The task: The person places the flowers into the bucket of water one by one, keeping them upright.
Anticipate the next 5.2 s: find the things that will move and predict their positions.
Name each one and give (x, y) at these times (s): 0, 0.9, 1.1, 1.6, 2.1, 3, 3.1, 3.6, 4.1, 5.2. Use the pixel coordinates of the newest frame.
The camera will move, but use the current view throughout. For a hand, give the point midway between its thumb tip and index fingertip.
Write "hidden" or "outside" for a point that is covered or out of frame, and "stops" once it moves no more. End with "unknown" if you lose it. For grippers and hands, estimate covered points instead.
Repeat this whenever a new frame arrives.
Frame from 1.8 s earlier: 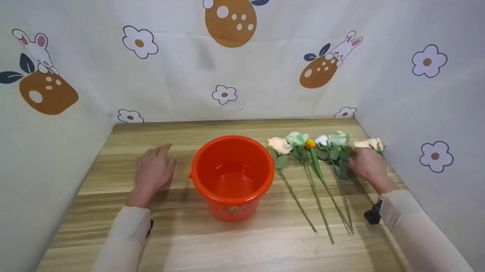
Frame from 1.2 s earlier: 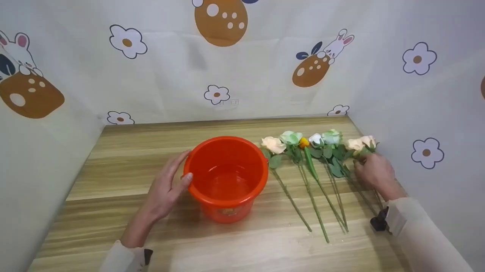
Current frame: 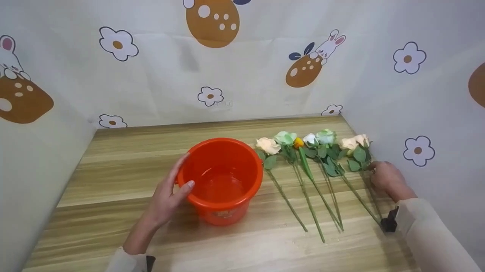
peach rose with thin dark stem: (368, 159) (369, 159) (370, 158) (369, 154) (368, 148) (358, 141) (358, 141) (349, 139) (339, 136) (328, 131)
right hand: (369, 175) (370, 178) (370, 177) (368, 173) (364, 167) (349, 160) (347, 159) (337, 154) (327, 149) (314, 142)

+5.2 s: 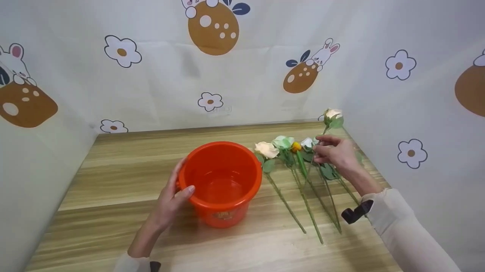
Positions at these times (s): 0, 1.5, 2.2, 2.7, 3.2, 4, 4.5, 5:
peach rose with thin dark stem: (324, 133) (308, 126) (296, 123) (287, 119) (272, 118) (250, 123) (239, 127) (226, 134)
right hand: (312, 145) (295, 136) (282, 132) (270, 133) (256, 137) (237, 149) (228, 154) (221, 162)

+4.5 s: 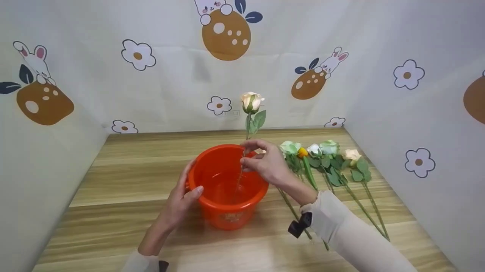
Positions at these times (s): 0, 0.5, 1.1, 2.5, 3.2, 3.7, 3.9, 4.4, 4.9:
peach rose with thin dark stem: (248, 131) (236, 137) (225, 142) (219, 150) (216, 151) (212, 152) stops
right hand: (237, 157) (230, 165) (222, 171) (218, 180) (214, 181) (215, 181) (219, 176) (233, 161) (266, 145)

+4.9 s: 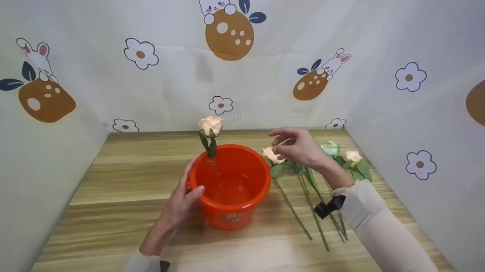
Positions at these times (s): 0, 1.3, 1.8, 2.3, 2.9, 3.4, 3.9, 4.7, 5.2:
peach rose with green stem: (362, 175) (362, 175) (362, 175) (362, 175) (362, 175) (364, 177) (366, 176) (365, 170) (361, 165)
right hand: (267, 146) (342, 169) (352, 176) (358, 185) (361, 193) (361, 194) (361, 192) (360, 187) (353, 179)

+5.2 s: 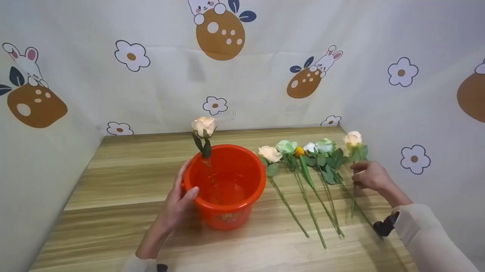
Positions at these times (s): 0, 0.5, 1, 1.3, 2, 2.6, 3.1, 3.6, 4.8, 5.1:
peach rose with green stem: (354, 161) (348, 156) (341, 154) (335, 151) (329, 149) (322, 147) (317, 145) (308, 141) (294, 138) (290, 137)
right hand: (348, 176) (340, 169) (333, 166) (327, 163) (320, 161) (312, 158) (306, 155) (295, 151) (278, 149) (274, 149)

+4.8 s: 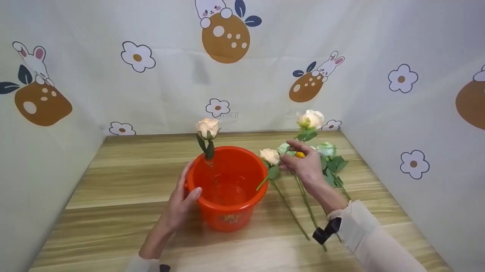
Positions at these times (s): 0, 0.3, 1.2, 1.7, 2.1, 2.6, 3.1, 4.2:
peach rose with green stem: (296, 141) (292, 140) (275, 137) (263, 136) (248, 138) (239, 141) (234, 144) (225, 150)
right hand: (280, 152) (276, 151) (260, 154) (248, 156) (237, 160) (230, 164) (227, 167) (218, 175)

